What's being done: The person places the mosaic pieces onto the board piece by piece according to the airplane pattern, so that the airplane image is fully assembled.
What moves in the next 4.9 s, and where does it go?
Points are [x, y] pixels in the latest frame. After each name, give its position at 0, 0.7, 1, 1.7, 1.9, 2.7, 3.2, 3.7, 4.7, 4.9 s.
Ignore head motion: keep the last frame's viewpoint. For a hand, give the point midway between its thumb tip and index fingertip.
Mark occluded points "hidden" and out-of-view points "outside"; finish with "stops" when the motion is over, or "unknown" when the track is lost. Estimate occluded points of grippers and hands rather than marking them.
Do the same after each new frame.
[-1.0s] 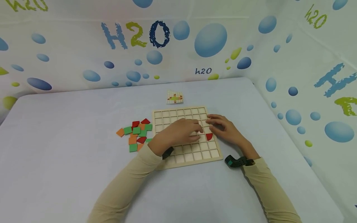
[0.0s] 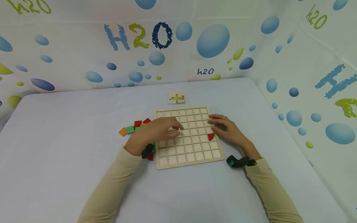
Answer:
orange square mosaic piece: [145, 126] [145, 126] [145, 126] [145, 126] [145, 126] [145, 126] [143, 128] [145, 127] [152, 127] [155, 127]
left hand: [177, 133] [163, 131] [156, 126] [145, 125] [143, 126] [137, 128] [139, 128] [140, 129] [149, 129] [151, 129]

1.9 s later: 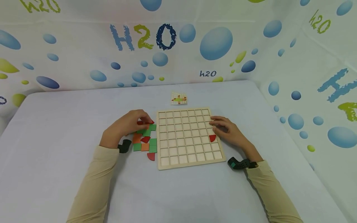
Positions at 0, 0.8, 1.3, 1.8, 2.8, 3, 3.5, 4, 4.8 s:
orange square mosaic piece: [147, 126] [147, 126] [145, 127] [147, 126] [154, 126] [157, 126] [164, 127] [173, 130] [184, 132]
left hand: [145, 125] [140, 127] [141, 127] [143, 128] [151, 128] [153, 128] [161, 129] [169, 131] [180, 132]

